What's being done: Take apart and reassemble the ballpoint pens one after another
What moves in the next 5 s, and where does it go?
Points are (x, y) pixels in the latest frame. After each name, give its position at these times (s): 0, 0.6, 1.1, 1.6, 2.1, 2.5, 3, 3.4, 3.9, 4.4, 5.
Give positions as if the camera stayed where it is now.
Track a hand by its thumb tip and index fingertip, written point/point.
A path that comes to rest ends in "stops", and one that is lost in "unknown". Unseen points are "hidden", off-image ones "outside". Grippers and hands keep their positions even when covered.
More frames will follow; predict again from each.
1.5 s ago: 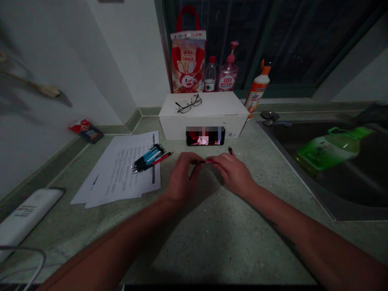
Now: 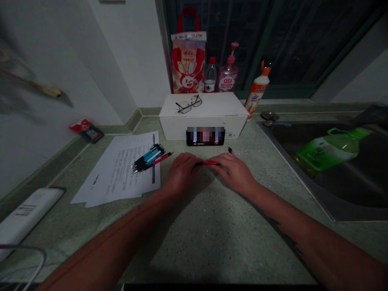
red ballpoint pen (barrel): (208, 163) (209, 165) (213, 165) (214, 164) (212, 166) (214, 166) (214, 164) (212, 167) (213, 169) stops
black pen grip section: hidden hidden (199, 164) (202, 165) (203, 166) (202, 165) (196, 168) (190, 164) (191, 165) (192, 167) (194, 168)
thin pen ink refill: hidden hidden hidden hidden hidden hidden (205, 165) (200, 159) (202, 160) (205, 160) (213, 163)
left hand: (199, 164)/(202, 164) (200, 163)/(203, 166) (200, 165)/(203, 164) (199, 164)/(199, 170) (198, 164)/(200, 167) (198, 163)/(199, 165) (199, 168)/(202, 167) (192, 164)/(193, 165) (193, 165)/(194, 166) (195, 166)/(198, 167) (196, 167)/(200, 167)
right hand: (211, 166)/(207, 163) (211, 166)/(207, 168) (211, 168)/(209, 165) (210, 168)/(207, 167) (211, 168)/(207, 169) (210, 169)/(207, 167) (213, 165)/(209, 165) (219, 166)/(209, 166) (216, 170)/(210, 170) (213, 166)/(209, 164) (222, 161)/(218, 163)

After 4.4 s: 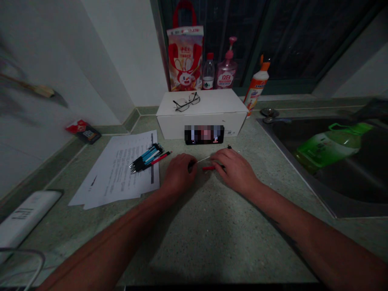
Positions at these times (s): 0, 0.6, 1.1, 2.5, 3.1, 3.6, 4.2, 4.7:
black pen grip section: (192, 166) (194, 167) (195, 168) (201, 165) (205, 163) (207, 163) (210, 161) (206, 163)
thin pen ink refill: (204, 159) (212, 162) (212, 162) (208, 175) stops
left hand: (194, 165)/(197, 166) (196, 166)/(200, 166) (198, 167)/(201, 167) (205, 170)/(207, 164) (200, 165)/(201, 164) stops
right hand: (212, 165)/(208, 163) (222, 159)/(217, 161) (222, 161)/(218, 163) (210, 170)/(207, 169) (213, 163)/(207, 166) (211, 164)/(210, 166) (213, 164)/(209, 162) (211, 165)/(205, 165)

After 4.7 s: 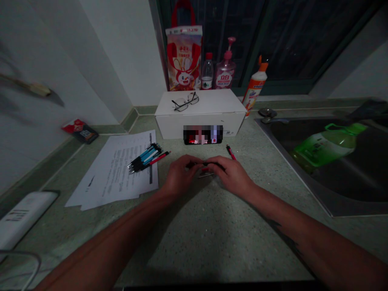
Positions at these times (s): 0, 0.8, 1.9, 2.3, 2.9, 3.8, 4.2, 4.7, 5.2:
red ballpoint pen (barrel): (206, 170) (206, 170) (206, 170) (206, 170) (206, 170) (206, 170) (208, 162) stops
black pen grip section: (204, 163) (202, 166) (206, 163) (206, 163) (205, 163) (214, 191) stops
left hand: (199, 165)/(201, 165) (195, 165)/(199, 165) (199, 165)/(202, 163) (199, 165)/(202, 163) (199, 165)/(202, 163) (201, 173)/(202, 174) (196, 172)/(197, 176) stops
right hand: (210, 165)/(204, 165) (209, 170)/(204, 169) (211, 166)/(208, 162) (210, 165)/(207, 163) (210, 165)/(207, 165) (212, 173)/(213, 175) (215, 170)/(216, 174) stops

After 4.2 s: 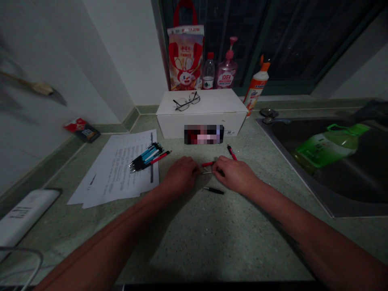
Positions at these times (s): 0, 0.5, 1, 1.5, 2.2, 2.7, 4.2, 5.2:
red ballpoint pen (barrel): (208, 164) (208, 164) (208, 164) (207, 161) (209, 167) (209, 168) (212, 159) (215, 151)
black pen grip section: (215, 191) (215, 191) (215, 191) (215, 191) (215, 191) (215, 191) (215, 191) (186, 152)
thin pen ink refill: (206, 172) (206, 172) (205, 172) (207, 173) (209, 173) (209, 173) (202, 160) (204, 151)
left hand: (196, 172)/(198, 175) (194, 172)/(196, 177) (194, 172)/(195, 176) (201, 171)/(205, 172) (203, 169)/(203, 170) (200, 169)/(200, 170) (191, 160)/(193, 162) (188, 153)/(190, 151)
right hand: (216, 170)/(217, 174) (216, 170)/(217, 173) (216, 170)/(217, 174) (212, 169)/(210, 169) (212, 167)/(209, 167) (212, 168)/(209, 168) (223, 162)/(209, 157) (230, 161)/(213, 151)

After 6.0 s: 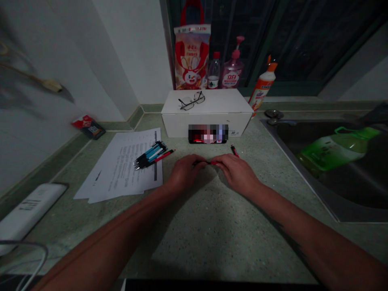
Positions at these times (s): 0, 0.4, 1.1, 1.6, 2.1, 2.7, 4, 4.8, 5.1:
red ballpoint pen (barrel): (215, 163) (214, 164) (216, 167) (217, 168) (216, 163) (217, 161) (218, 156) (218, 158) (235, 153)
left hand: (202, 163)/(205, 164) (204, 164)/(206, 169) (204, 167)/(207, 168) (205, 169)/(208, 167) (203, 162)/(204, 164) (203, 162)/(203, 161) (203, 164)/(203, 163) (206, 168)/(205, 168) (209, 168)/(207, 167)
right hand: (216, 164)/(209, 165) (216, 165)/(210, 166) (215, 168)/(209, 167) (213, 169)/(209, 169) (214, 165)/(212, 165) (216, 163)/(213, 163) (223, 150)/(225, 145) (225, 149)/(228, 135) (234, 143)/(235, 133)

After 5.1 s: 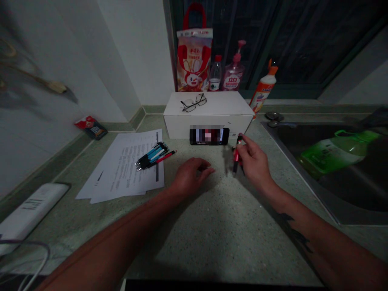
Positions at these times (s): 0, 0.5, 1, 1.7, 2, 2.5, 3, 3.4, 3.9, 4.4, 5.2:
red ballpoint pen: (164, 158) (164, 158) (177, 148) (189, 158) (192, 159) (193, 160) (210, 167) (210, 161) (212, 165) stops
left hand: (210, 170)/(209, 169) (198, 159)/(199, 160) (174, 153)/(177, 151) (186, 160)/(188, 158) (190, 161)/(191, 160) (191, 162)/(193, 161) (208, 171)/(209, 166) (203, 165)/(205, 163) (202, 165)/(204, 164) (202, 164)/(204, 163) (203, 165)/(205, 166)
right hand: (235, 145)/(236, 134) (233, 155)/(240, 152) (236, 157)/(238, 152) (234, 158)/(235, 153) (233, 158)/(238, 154) (232, 158)/(237, 157) (214, 171)/(211, 168) (222, 161)/(219, 161) (216, 167)/(212, 166) stops

